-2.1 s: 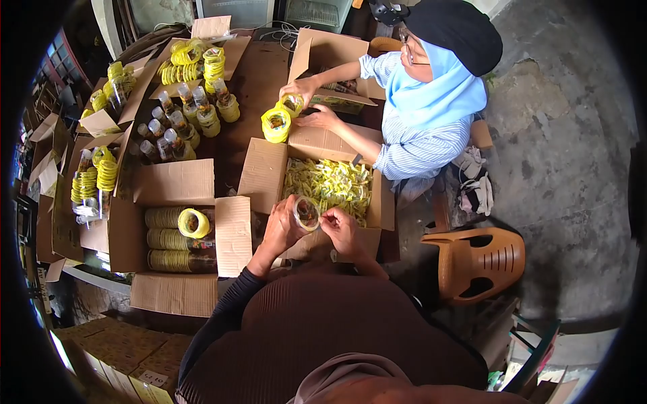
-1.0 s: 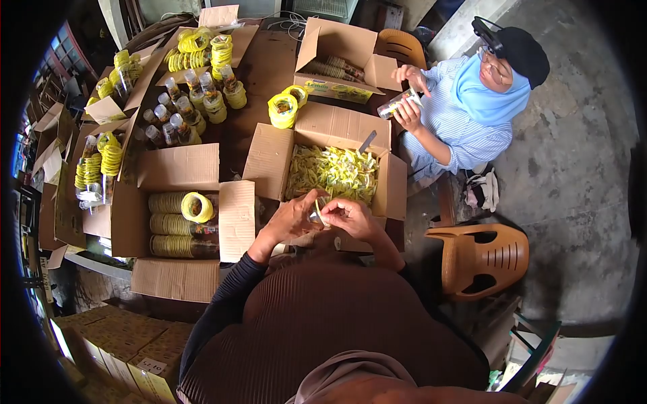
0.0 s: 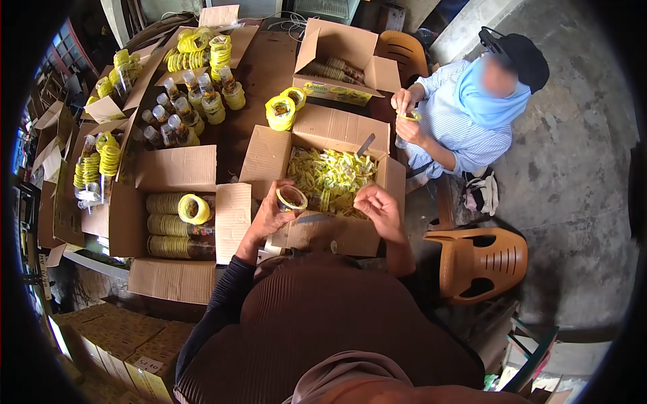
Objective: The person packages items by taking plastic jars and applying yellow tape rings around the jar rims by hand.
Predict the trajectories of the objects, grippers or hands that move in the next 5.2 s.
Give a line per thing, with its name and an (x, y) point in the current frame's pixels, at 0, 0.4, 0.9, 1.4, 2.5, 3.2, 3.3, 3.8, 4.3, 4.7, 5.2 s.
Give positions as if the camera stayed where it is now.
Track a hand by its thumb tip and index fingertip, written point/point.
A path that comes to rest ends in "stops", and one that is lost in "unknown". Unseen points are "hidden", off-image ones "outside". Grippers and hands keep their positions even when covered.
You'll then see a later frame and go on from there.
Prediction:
clear plastic cup with yellow rim: (290, 200) (302, 199) (306, 202) (316, 208) (326, 222) (315, 203) (310, 200) (287, 196) (276, 193) (283, 192) (297, 197)
small knife with gray blade: (313, 218) (313, 218) (313, 218) (313, 218) (313, 218) (313, 218) (313, 218) (313, 218) (313, 218) (312, 218) (338, 188)
left hand: (304, 210)/(291, 179) (307, 212)/(299, 171) (311, 209)/(309, 173) (326, 228)/(316, 176) (324, 234)/(327, 200) (311, 216)/(310, 174) (308, 215)/(308, 177) (293, 203)/(286, 185) (279, 200)/(276, 190) (285, 201)/(283, 190) (300, 202)/(298, 192)
right hand: (355, 202)/(358, 198) (333, 202)/(330, 190) (316, 206)/(326, 197) (328, 196)/(331, 194) (370, 184)/(372, 184) (358, 204)/(357, 195) (357, 203)/(357, 196) (330, 211)/(330, 203) (343, 219)/(348, 214) (320, 214)/(323, 206) (345, 195)/(347, 189)

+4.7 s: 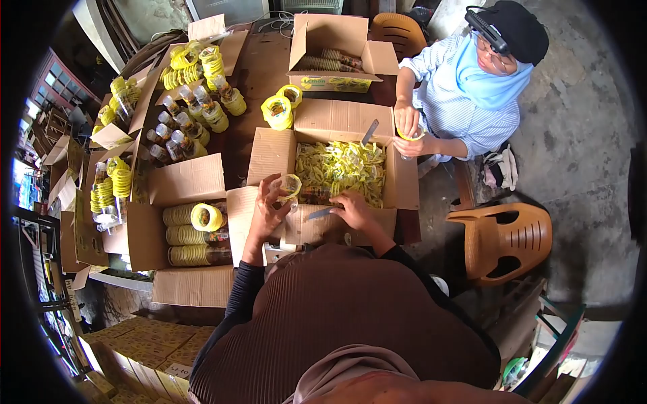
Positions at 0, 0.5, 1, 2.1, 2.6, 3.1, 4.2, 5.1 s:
clear plastic cup with yellow rim: (287, 191) (301, 193) (312, 191) (327, 201) (311, 180) (327, 209) (327, 185) (322, 211)
small knife with gray blade: (320, 213) (337, 180) hidden hidden (328, 217) hidden (331, 219) (331, 219)
left hand: (291, 199)/(287, 189) (305, 198)/(301, 189) (318, 194)/(313, 189) (330, 208)/(326, 202) (310, 194)/(314, 188) (323, 199)/(327, 193) (324, 197)/(325, 194) (336, 225)/(322, 192)
right hand: (330, 207)/(333, 199) (349, 186)/(349, 180) (346, 202)/(345, 194) (347, 193)/(348, 188) (338, 210)/(341, 205) (343, 194)/(347, 186) (357, 186)/(354, 174) (339, 214)/(341, 212)

